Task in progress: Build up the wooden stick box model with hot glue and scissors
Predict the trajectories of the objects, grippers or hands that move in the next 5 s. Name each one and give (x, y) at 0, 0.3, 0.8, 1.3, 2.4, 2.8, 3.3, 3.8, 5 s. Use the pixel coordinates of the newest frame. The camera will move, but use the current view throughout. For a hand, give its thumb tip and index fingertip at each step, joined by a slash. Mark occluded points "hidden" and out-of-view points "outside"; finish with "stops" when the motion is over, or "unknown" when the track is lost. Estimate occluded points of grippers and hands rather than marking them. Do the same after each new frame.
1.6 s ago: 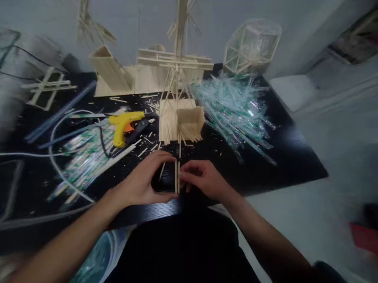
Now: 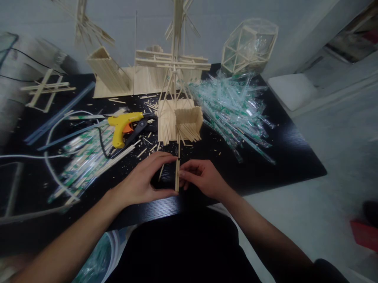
left hand: (174, 191)/(176, 159) (171, 189)/(170, 155) (173, 192)/(174, 160) (176, 194)/(177, 162) (173, 191)/(175, 160) (168, 191)/(167, 159) (177, 195)/(178, 163) stops
right hand: (177, 174)/(178, 174) (178, 172)/(178, 173) (175, 176)/(177, 176) (175, 176)/(176, 175) (176, 176)/(178, 176) (176, 175)/(178, 175) (176, 175)/(177, 176) (175, 176)/(178, 177) (174, 175)/(174, 161)

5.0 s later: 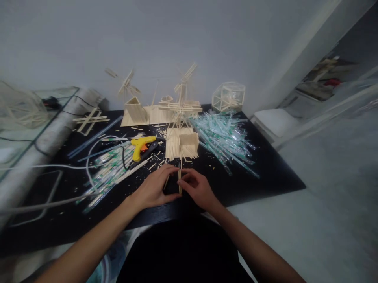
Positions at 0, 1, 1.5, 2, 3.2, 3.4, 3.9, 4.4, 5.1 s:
short wooden stick: (179, 182) (170, 176) (168, 175) (162, 171) (176, 183) stops
left hand: (178, 196)/(180, 171) (173, 186)/(167, 165) (168, 183)/(167, 167) (166, 179)/(160, 164) (175, 188)/(177, 185) (176, 189)/(177, 188) (172, 186)/(172, 190) (172, 186)/(172, 188) (177, 189)/(175, 193)
right hand: (178, 182)/(178, 173) (184, 176)/(183, 177) (185, 176)/(188, 183) (180, 185)/(180, 184) (180, 180)/(174, 182) (181, 179)/(179, 187) (182, 183)/(179, 191) (180, 182)/(179, 183) (181, 179)/(176, 182)

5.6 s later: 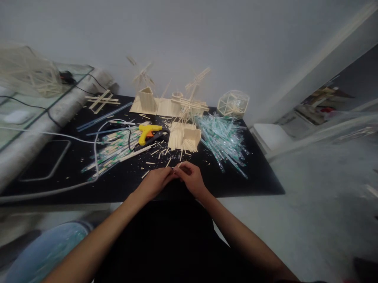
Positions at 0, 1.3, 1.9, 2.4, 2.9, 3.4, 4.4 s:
short wooden stick: (174, 171) (173, 172) (171, 174) (171, 173) (170, 170) (179, 170) (170, 161)
left hand: (176, 174)/(171, 179) (170, 169)/(167, 179) (167, 169)/(164, 181) (168, 170)/(164, 181) (163, 166)/(160, 178) (172, 173)/(175, 172) (163, 165)/(166, 166)
right hand: (174, 169)/(176, 170) (176, 172)/(172, 178) (172, 174)/(169, 182) (172, 172)/(171, 181) (174, 171)/(173, 177) (174, 171)/(179, 177) (189, 158)/(187, 162)

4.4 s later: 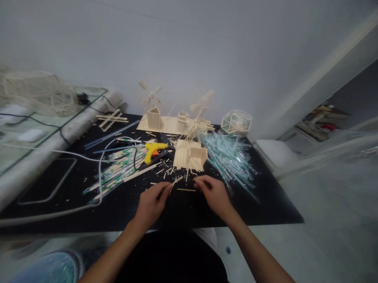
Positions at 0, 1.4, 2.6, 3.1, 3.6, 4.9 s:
short wooden stick: (177, 182) (170, 175) (188, 188) (184, 174) (188, 187) (187, 192)
left hand: (170, 186)/(172, 187) (168, 183)/(169, 187) (190, 194)/(187, 202) (181, 182)/(181, 185) (187, 192)/(190, 190) (186, 191)/(180, 207)
right hand: (197, 179)/(195, 183) (191, 188)/(182, 189) (190, 186)/(189, 197) (210, 180)/(205, 182) (191, 181)/(188, 185) (185, 192)/(182, 197)

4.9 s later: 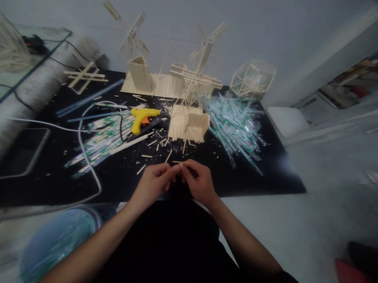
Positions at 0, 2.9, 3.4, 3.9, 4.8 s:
short wooden stick: (181, 167) (174, 171) (174, 171) (175, 170) (172, 180)
left hand: (179, 166)/(174, 182) (165, 174)/(166, 181) stops

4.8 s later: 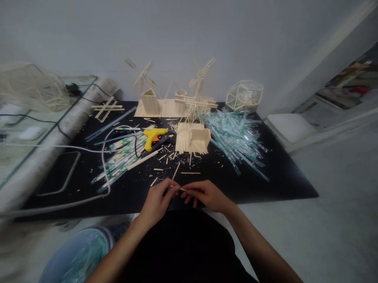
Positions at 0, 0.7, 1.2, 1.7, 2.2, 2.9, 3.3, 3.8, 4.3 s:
short wooden stick: (182, 189) (183, 195) (180, 197) (182, 191) (184, 192) (184, 191) (183, 187) (190, 194) (184, 182)
left hand: (177, 185)/(178, 190) (182, 196)/(183, 198) (185, 201)/(178, 200) (170, 202)/(150, 199) (179, 188)/(169, 195) (181, 188)/(175, 200) (176, 183)/(173, 194) (182, 190)/(173, 205) (176, 182)/(175, 197)
right hand: (184, 192)/(179, 192) (182, 198)/(184, 199) (183, 199)/(186, 200) (184, 193)/(188, 196) (182, 195)/(186, 197) (184, 193)/(187, 194) (185, 188)/(185, 192) (181, 199)/(191, 200) (193, 177)/(187, 184)

